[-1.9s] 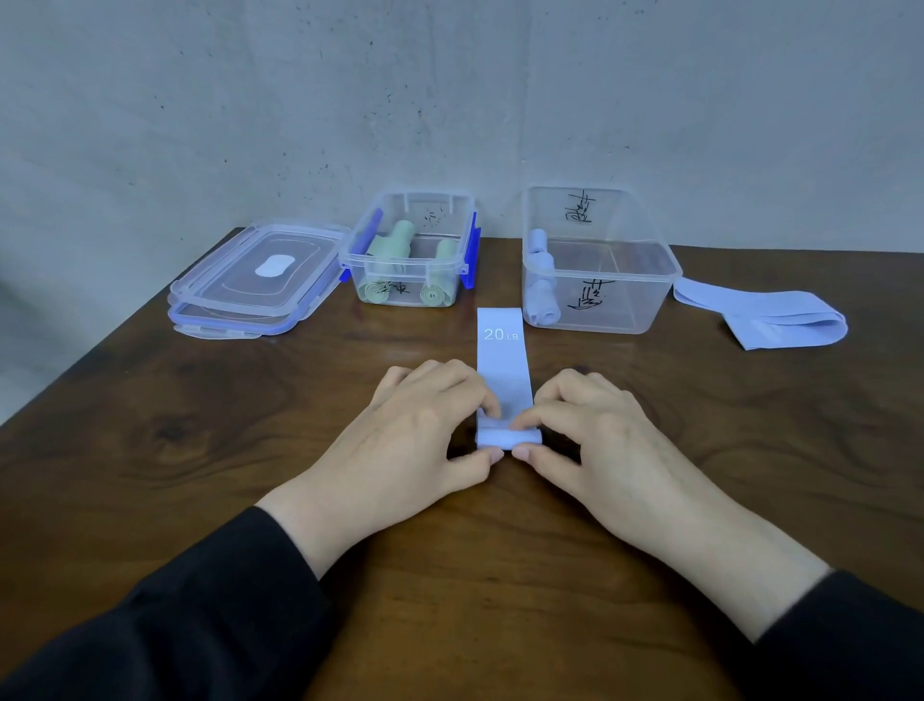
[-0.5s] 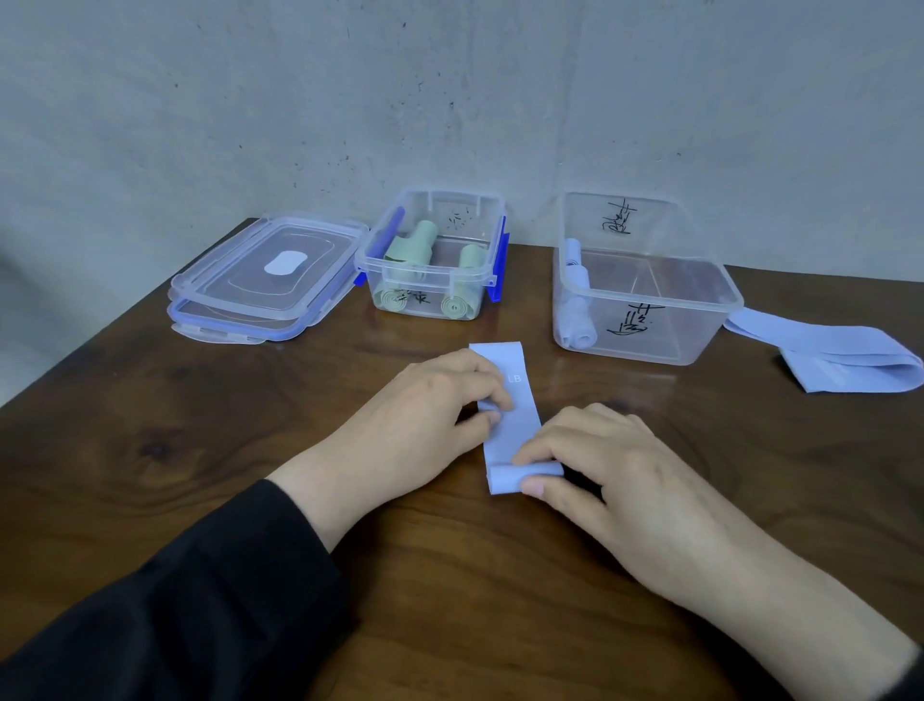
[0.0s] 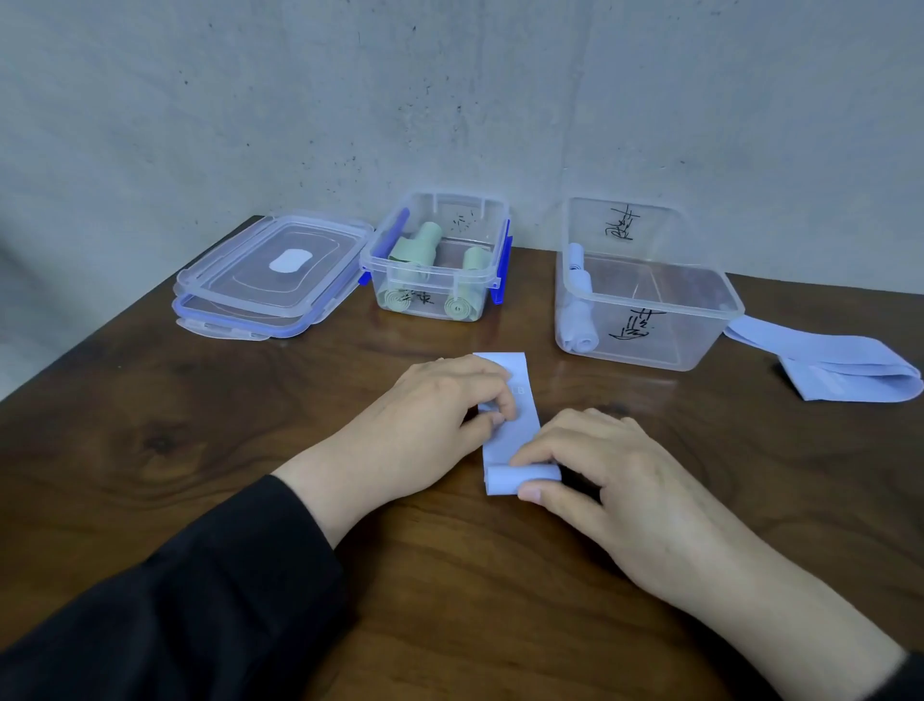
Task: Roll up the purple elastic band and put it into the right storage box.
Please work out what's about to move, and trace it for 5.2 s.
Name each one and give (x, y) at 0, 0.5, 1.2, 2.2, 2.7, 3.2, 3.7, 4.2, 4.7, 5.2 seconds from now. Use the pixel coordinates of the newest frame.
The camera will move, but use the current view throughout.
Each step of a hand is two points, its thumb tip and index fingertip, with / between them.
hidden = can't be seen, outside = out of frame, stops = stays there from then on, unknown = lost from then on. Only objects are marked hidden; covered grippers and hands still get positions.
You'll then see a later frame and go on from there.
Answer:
purple elastic band: (515, 448) (510, 449) (506, 454) (502, 443) (496, 433) (495, 405) (496, 374) (503, 388) (524, 399) (684, 254)
left hand: (500, 412)/(511, 419) (493, 409)/(519, 404) (488, 401)/(517, 396) (478, 391)/(512, 398) (474, 391)/(511, 408) (460, 349)/(481, 358) (495, 388)/(502, 349) (507, 422)/(510, 399) (539, 421)/(538, 396) (575, 356)/(574, 311)
right hand: (520, 489)/(510, 477) (513, 483)/(506, 473) (504, 489)/(501, 461) (493, 470)/(482, 435) (505, 438)/(494, 428) (485, 429)/(492, 380) (502, 388)/(493, 368) (518, 391)/(493, 402) (528, 393)/(521, 375) (684, 272)/(683, 245)

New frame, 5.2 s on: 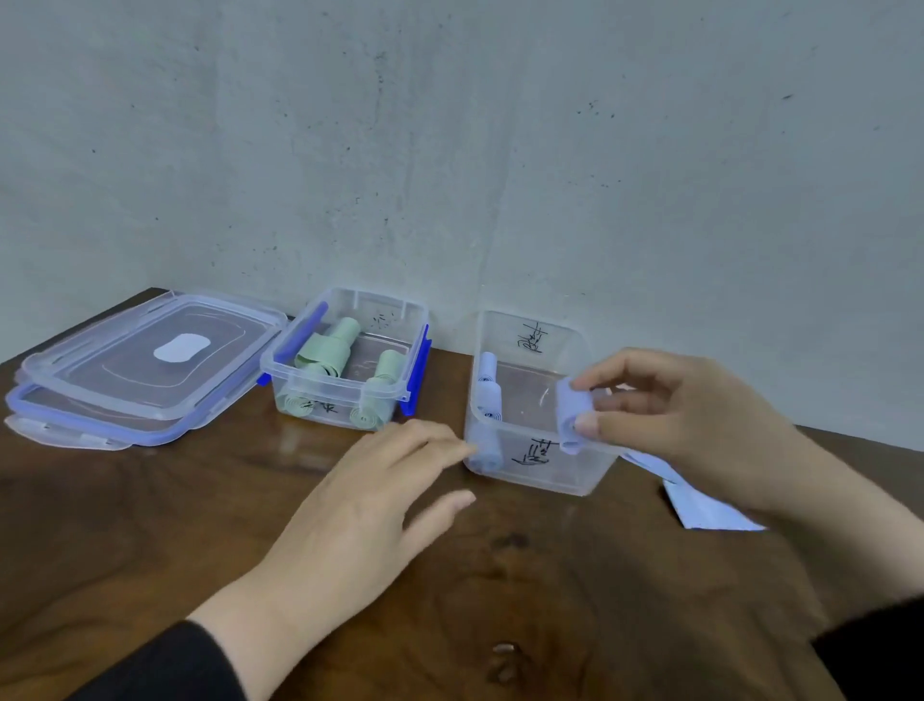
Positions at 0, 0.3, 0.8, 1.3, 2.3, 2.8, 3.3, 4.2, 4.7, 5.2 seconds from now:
purple elastic band: (573, 413) (560, 412) (567, 462) (582, 470) stops
purple elastic band: (700, 503) (700, 503) (700, 503) (700, 503) (700, 503) (700, 503) (700, 503) (734, 507) (516, 573) (412, 639)
left hand: (473, 501)/(477, 446) (509, 440)/(511, 406) (513, 432)/(510, 430) (515, 431)/(512, 428) (512, 398)/(497, 393) (594, 550)/(515, 554) (600, 555)/(537, 570) (613, 577)/(614, 532) (526, 616)/outside (434, 614)/(455, 630)
right hand: (574, 428)/(574, 400) (554, 430)/(549, 408) (559, 471)/(563, 448) (571, 421)/(545, 436) (539, 320)/(569, 354) (634, 497)/(635, 512) (659, 462)/(669, 441) (794, 483)/(768, 483) (630, 427)/(573, 445) (447, 531)/(436, 518)

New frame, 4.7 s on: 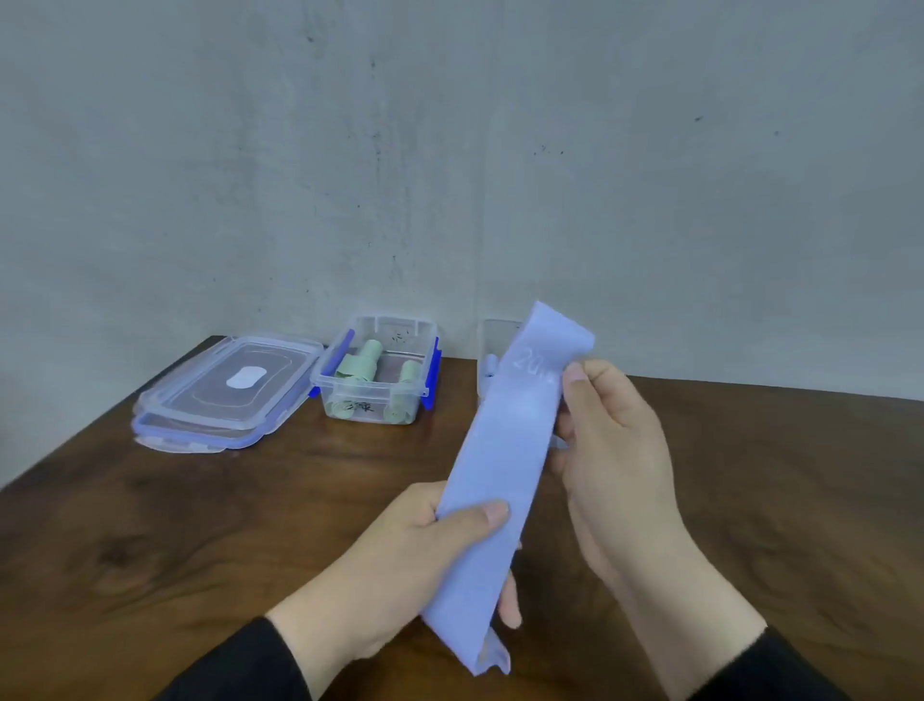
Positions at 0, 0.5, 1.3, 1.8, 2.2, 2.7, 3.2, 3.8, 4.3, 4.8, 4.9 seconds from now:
purple elastic band: (501, 470) (446, 557) (419, 540) (414, 541) (417, 536) (419, 534) (419, 531) (419, 526) (422, 524) (421, 518) (421, 516)
left hand: (511, 497)/(525, 546) (458, 532)/(473, 537) (400, 586)/(416, 547) (389, 681)/(374, 641) (400, 669)/(380, 657) (403, 648)/(378, 653) (410, 662)/(397, 647) (406, 623)/(391, 627) (402, 624)/(398, 619) (405, 608)/(394, 609) (401, 601)/(393, 604)
right hand: (570, 372)/(535, 389) (464, 485)/(455, 476) (442, 573)/(452, 585) outside/(414, 681) (427, 673)/(436, 677) (433, 658)/(430, 669) (413, 659)/(413, 660) (421, 631)/(412, 641) (420, 642)/(419, 626) (426, 613)/(420, 623) (425, 610)/(417, 614)

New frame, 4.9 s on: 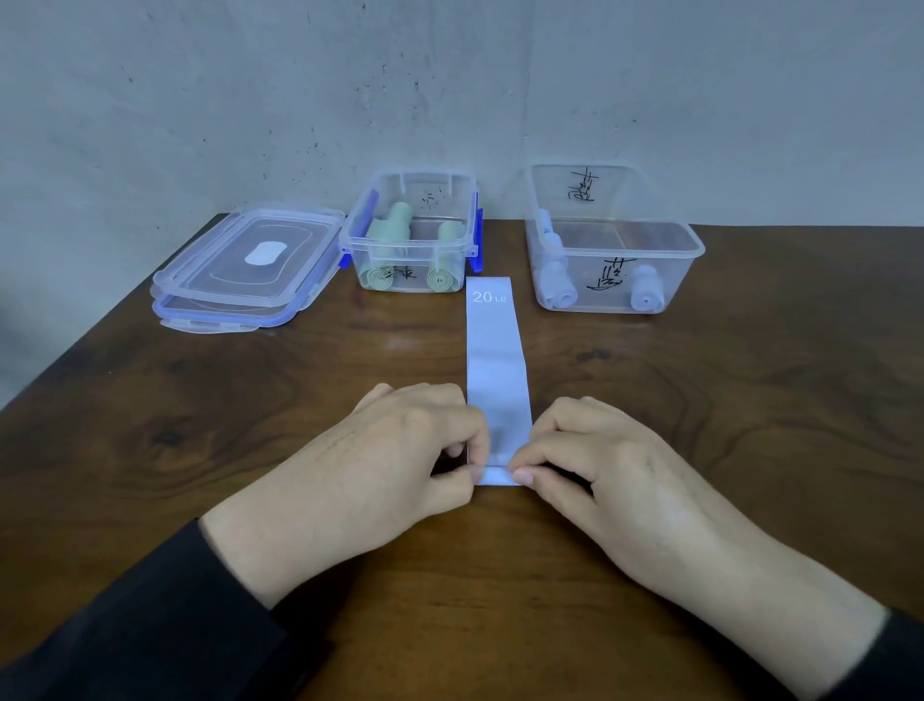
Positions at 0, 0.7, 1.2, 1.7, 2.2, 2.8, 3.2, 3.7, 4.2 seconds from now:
left hand: (488, 467)/(480, 470) (494, 464)/(484, 470) (487, 458)/(489, 448) (489, 445)/(488, 445) (483, 383)/(505, 380) (492, 378)/(502, 371) (481, 371)/(501, 371) stops
right hand: (518, 475)/(505, 479) (509, 472)/(510, 470) (511, 463)/(508, 454) (503, 452)/(505, 442) (507, 448)/(506, 449) (507, 449)/(503, 450) (503, 445)/(492, 442) (501, 444)/(491, 439) (503, 438)/(485, 429)

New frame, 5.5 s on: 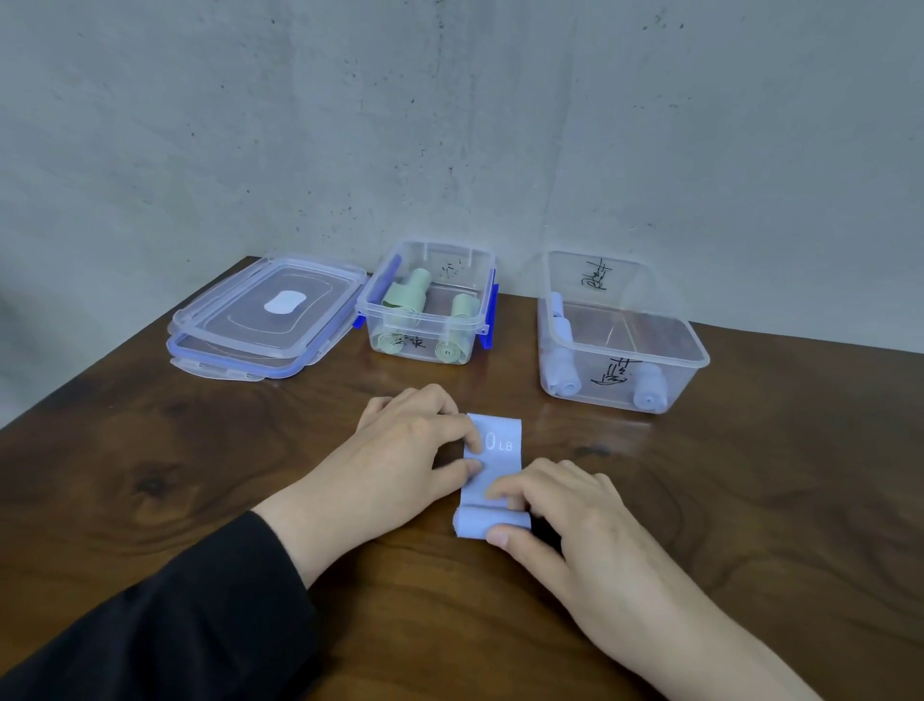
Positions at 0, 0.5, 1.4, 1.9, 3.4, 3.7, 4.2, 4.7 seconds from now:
purple elastic band: (492, 496) (491, 498) (493, 478) (506, 458) (514, 435) (526, 428) (547, 433) (542, 418)
left hand: (483, 461)/(485, 446) (482, 461)/(484, 449) (469, 430)/(475, 444) (488, 455)/(488, 455) (502, 456)/(519, 427) (517, 452)/(522, 419) (523, 449)/(534, 425) (526, 434)/(541, 406)
right hand: (489, 530)/(478, 513) (485, 532)/(475, 505) (493, 504)/(485, 478) (501, 475)/(498, 454) (500, 460)/(487, 448) (528, 434)/(506, 410) (536, 450)/(526, 406) (539, 462)/(532, 404)

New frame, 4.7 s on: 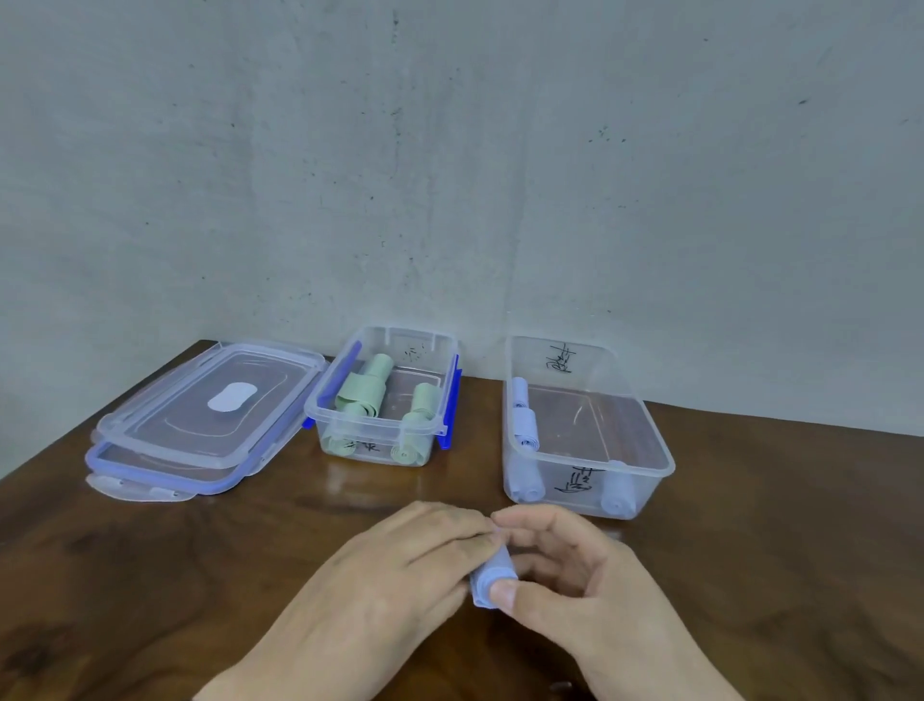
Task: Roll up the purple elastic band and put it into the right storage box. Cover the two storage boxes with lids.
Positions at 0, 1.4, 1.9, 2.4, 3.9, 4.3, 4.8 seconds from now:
purple elastic band: (492, 578) (602, 440) stops
clear plastic lid with sticker: (225, 399) (225, 399) (225, 399) (225, 399) (216, 407) (182, 353) (356, 315)
left hand: (481, 577)/(499, 538) (545, 452)/(543, 462) (547, 458)/(544, 460) (558, 466)/(554, 437) (218, 461)/(209, 478) (136, 396)/(157, 397) (188, 348)/(220, 348)
right hand: (494, 619)/(488, 539) (605, 443)/(589, 427) (579, 437)/(592, 431) (571, 397)/(583, 404) (430, 541)/(411, 565) (419, 540)/(396, 558) (361, 386)/(373, 338)

